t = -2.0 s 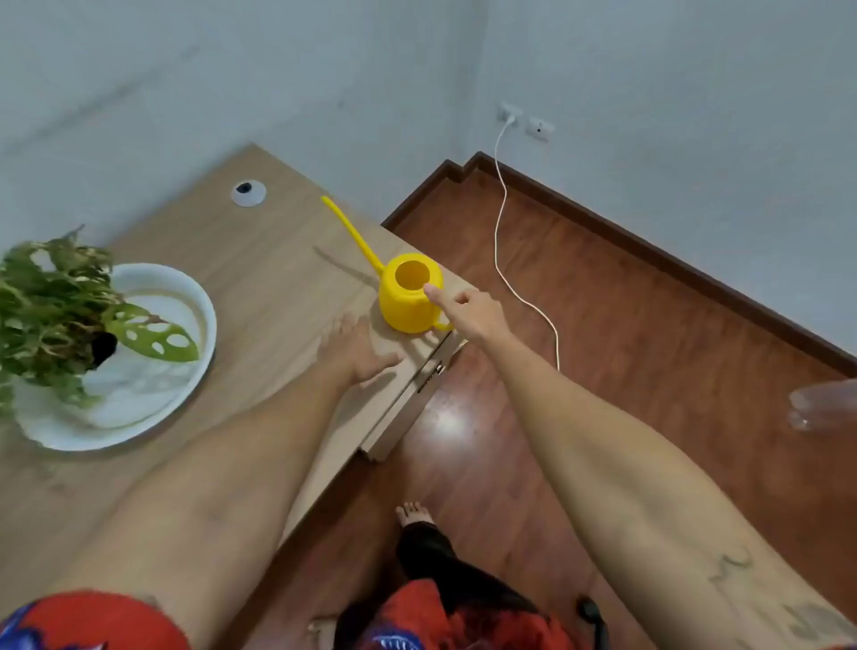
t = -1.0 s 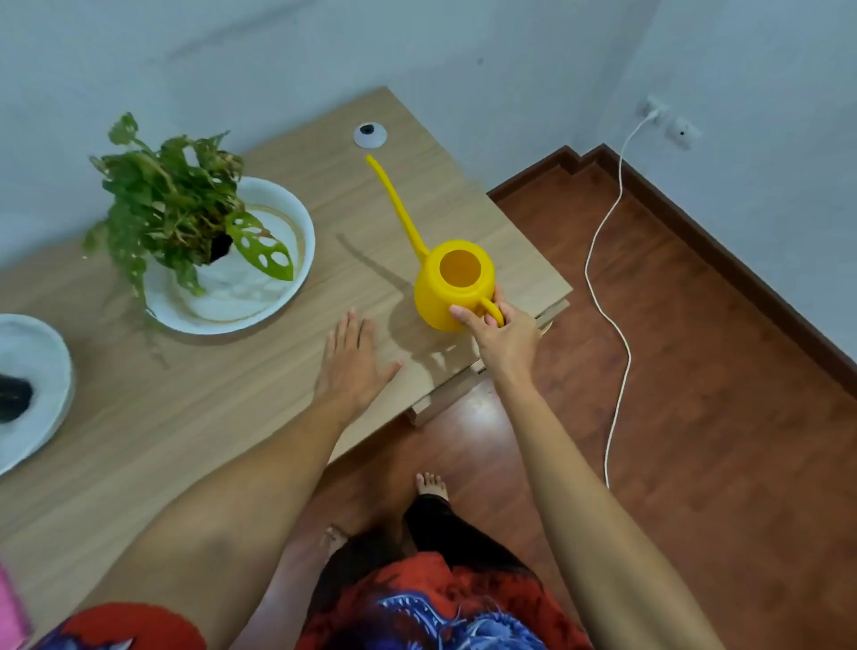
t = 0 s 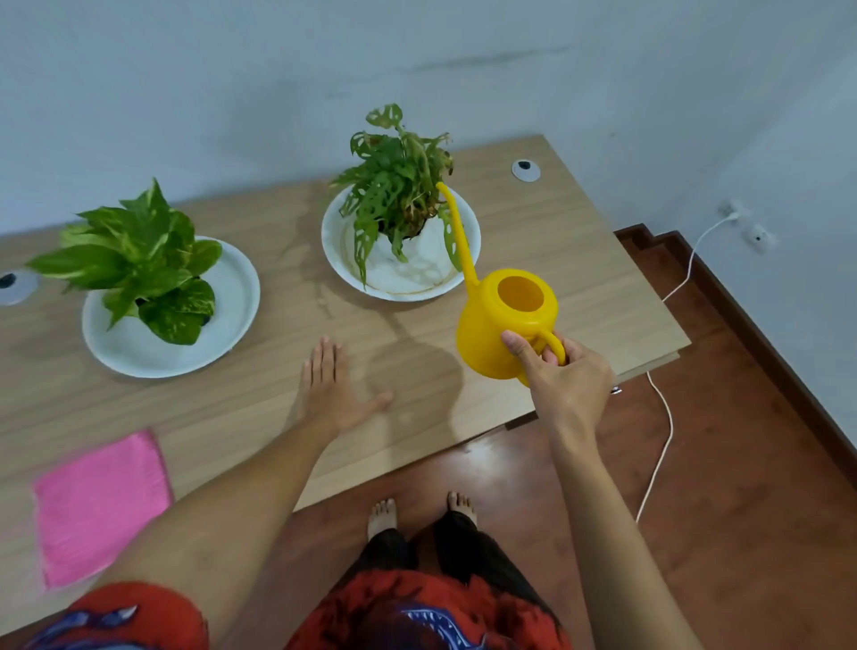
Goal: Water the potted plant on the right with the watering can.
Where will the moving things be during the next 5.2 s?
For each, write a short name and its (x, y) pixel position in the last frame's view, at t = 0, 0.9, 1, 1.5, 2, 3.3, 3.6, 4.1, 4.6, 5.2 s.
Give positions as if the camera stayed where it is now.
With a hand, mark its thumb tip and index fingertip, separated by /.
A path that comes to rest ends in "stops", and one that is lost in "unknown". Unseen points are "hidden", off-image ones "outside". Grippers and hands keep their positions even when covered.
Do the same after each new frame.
yellow watering can: (505, 324) (483, 329) (482, 326) (479, 316) (458, 299) (446, 229) (458, 221) (498, 237) (501, 278) (513, 314)
left hand: (391, 392)/(334, 342) (400, 414)/(331, 342) stops
right hand: (504, 332)/(543, 375) (484, 326)/(525, 373) (483, 324)/(526, 370) (480, 312)/(524, 358) (459, 295)/(507, 338) (445, 207)/(483, 250) (462, 199)/(498, 241) (500, 217)/(533, 260) (506, 262)/(546, 313) (521, 304)/(556, 355)

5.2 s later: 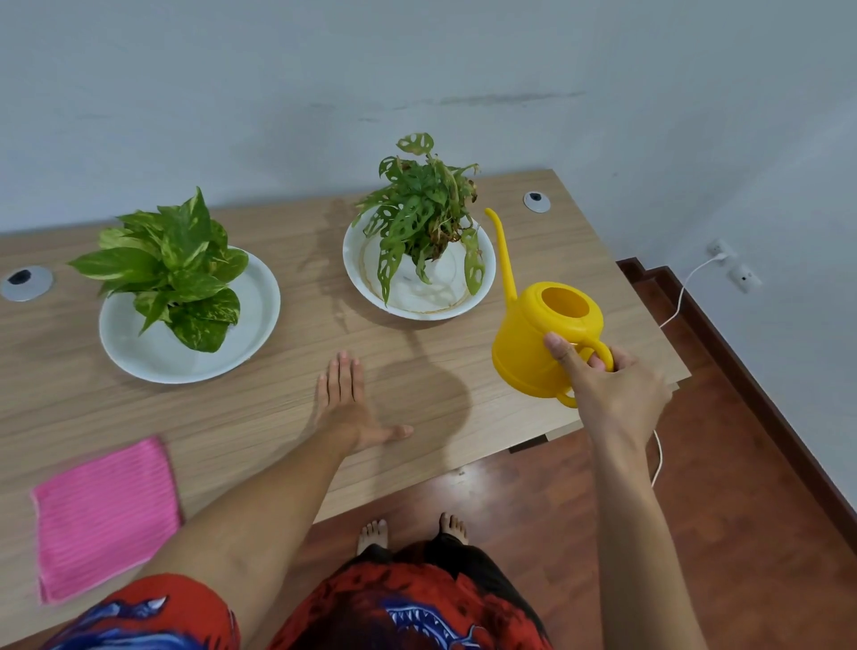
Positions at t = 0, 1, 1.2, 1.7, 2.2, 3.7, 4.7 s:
yellow watering can: (545, 339) (501, 332) (492, 319) (477, 284) (472, 249) (530, 311) (446, 303)
left hand: (418, 426)/(348, 358) (417, 423)/(344, 358) (416, 425)/(345, 357) (414, 427)/(347, 357) (413, 429)/(347, 356) (418, 427)/(346, 356) (360, 412)/(302, 363)
right hand: (552, 330)/(584, 380) (501, 329)/(539, 375) (492, 314)/(533, 363) (479, 272)/(518, 315) (471, 228)/(510, 274) (534, 298)/(568, 344) (450, 305)/(500, 351)

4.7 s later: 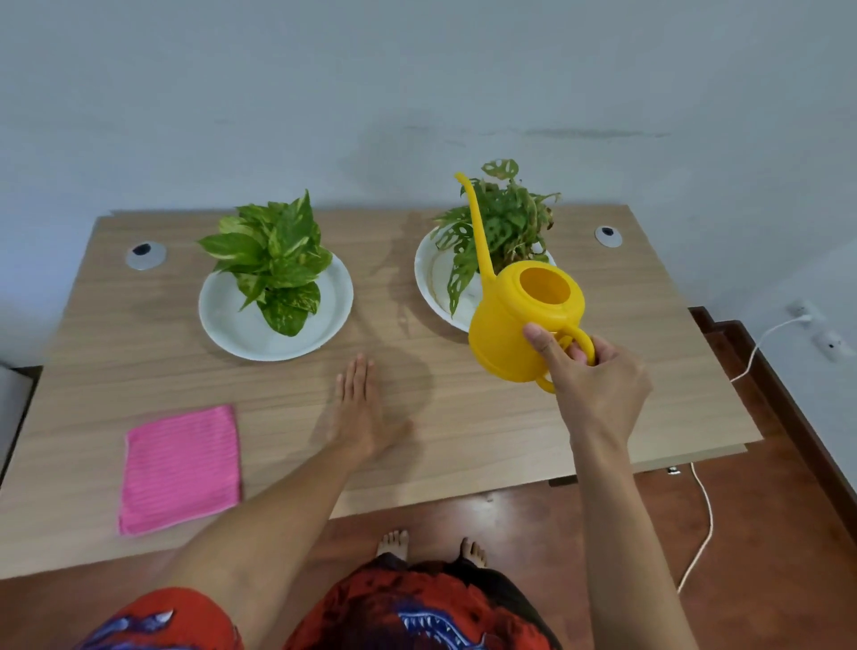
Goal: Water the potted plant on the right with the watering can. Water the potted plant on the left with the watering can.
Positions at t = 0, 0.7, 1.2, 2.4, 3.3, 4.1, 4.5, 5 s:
yellow watering can: (525, 320) (395, 343) (374, 344) (342, 346) (338, 291) (387, 299) (404, 326) (406, 353)
left hand: (412, 416)/(365, 360) (340, 430)/(280, 389) (354, 443)/(281, 389) stops
right hand: (529, 323)/(573, 374) (399, 345)/(447, 379) (374, 345)/(440, 380) (343, 347)/(413, 374) (329, 285)/(400, 314) (381, 294)/(447, 326) (403, 322)/(463, 357) (402, 351)/(462, 384)

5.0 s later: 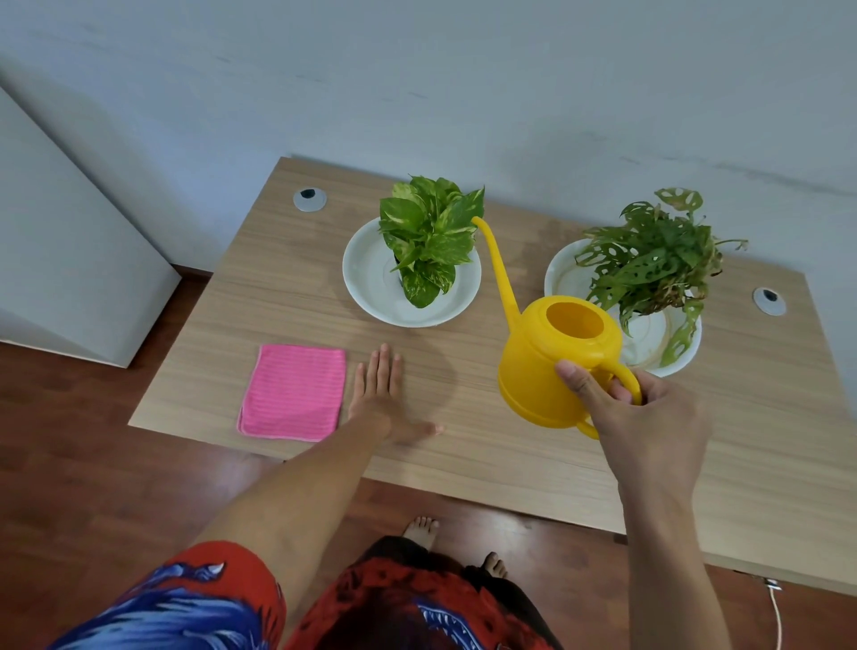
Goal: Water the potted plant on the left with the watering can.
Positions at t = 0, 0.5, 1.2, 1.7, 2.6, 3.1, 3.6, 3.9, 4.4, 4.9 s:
yellow watering can: (558, 362) (549, 376) (531, 383) (504, 363) (478, 289) (501, 267) (536, 280) (540, 300) (534, 344) (554, 376)
right hand: (559, 359)/(607, 411) (551, 382)/(585, 414) (537, 396)/(565, 427) (510, 377)/(545, 407) (483, 285)/(544, 331) (507, 256)/(560, 303) (545, 269)/(602, 318) (550, 296)/(610, 347) (540, 348)/(598, 401) (551, 393)/(597, 430)

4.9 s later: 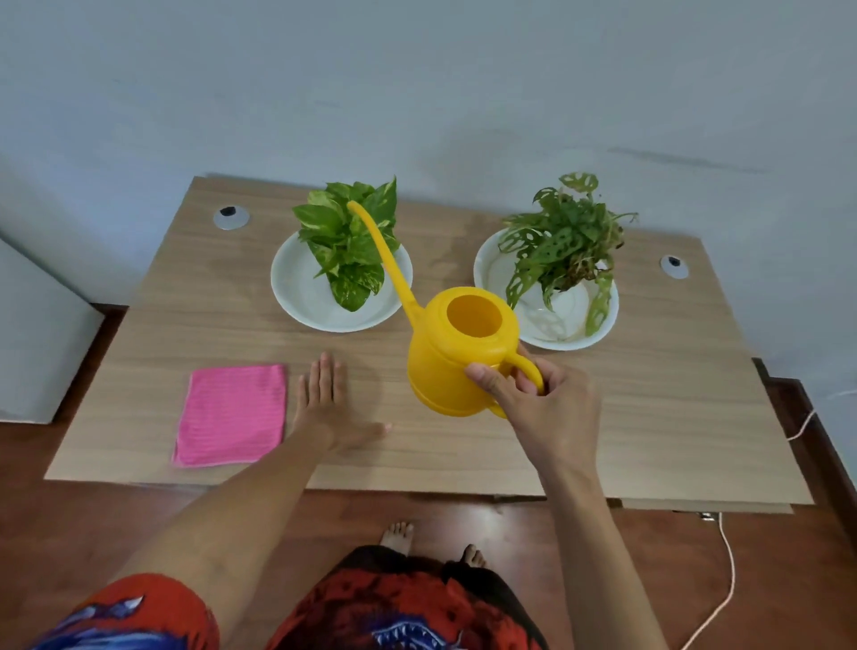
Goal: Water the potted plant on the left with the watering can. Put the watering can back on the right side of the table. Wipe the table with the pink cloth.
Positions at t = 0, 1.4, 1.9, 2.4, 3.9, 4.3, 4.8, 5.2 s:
yellow watering can: (462, 350) (713, 451) (712, 452) (751, 457) stops
pink cloth: (232, 414) (232, 414) (232, 414) (232, 414) (242, 269) (245, 330) (292, 370) (344, 378)
left hand: (391, 423)/(331, 360) (639, 463)/(602, 388) (635, 458)/(603, 389) (505, 441)/(467, 394) (269, 269)/(257, 245) (274, 328)/(258, 298) (327, 367)/(303, 334) (382, 379)/(356, 343)
right hand: (468, 369)/(512, 395) (785, 464)/(798, 510) (784, 463)/(811, 483) (574, 437)/(604, 420) (323, 403)/(335, 373) (330, 398)/(340, 371) (485, 412)/(503, 393) (484, 415)/(503, 394)

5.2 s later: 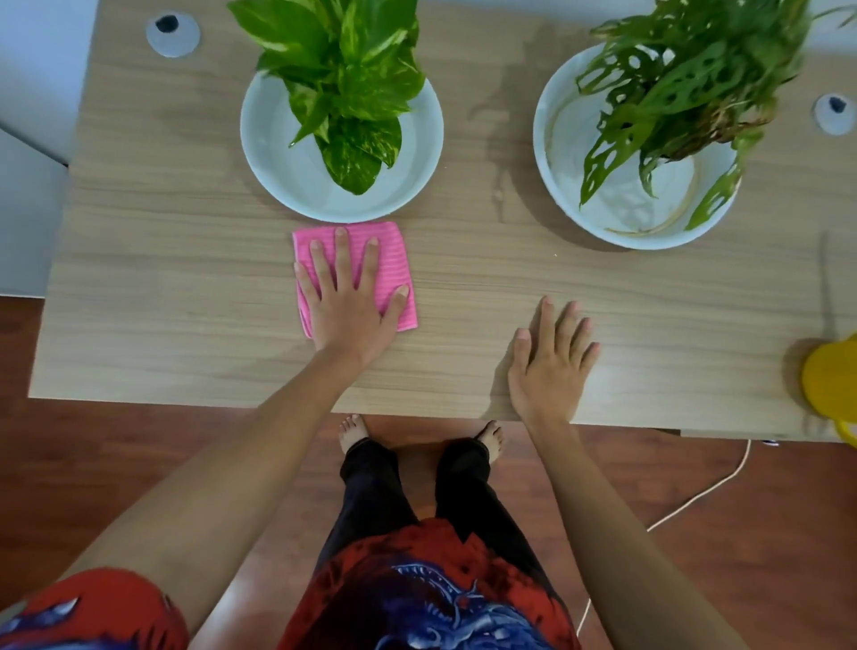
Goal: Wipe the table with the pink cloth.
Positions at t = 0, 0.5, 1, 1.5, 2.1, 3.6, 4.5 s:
pink cloth: (355, 279) (449, 266) (516, 266) (570, 290) (662, 305) (757, 186) (633, 358)
left hand: (401, 286)/(367, 237) (506, 277)/(479, 224) (580, 283)/(558, 231) (643, 311)/(618, 258) (715, 315)/(679, 273) (591, 269)/(537, 225) (476, 296)/(438, 245)
right hand: (529, 333)/(555, 305) (551, 332)/(563, 305) (677, 356)/(692, 340) (721, 363)/(709, 353) (755, 326)/(754, 306) (733, 165)/(761, 145) (609, 340)/(642, 314)

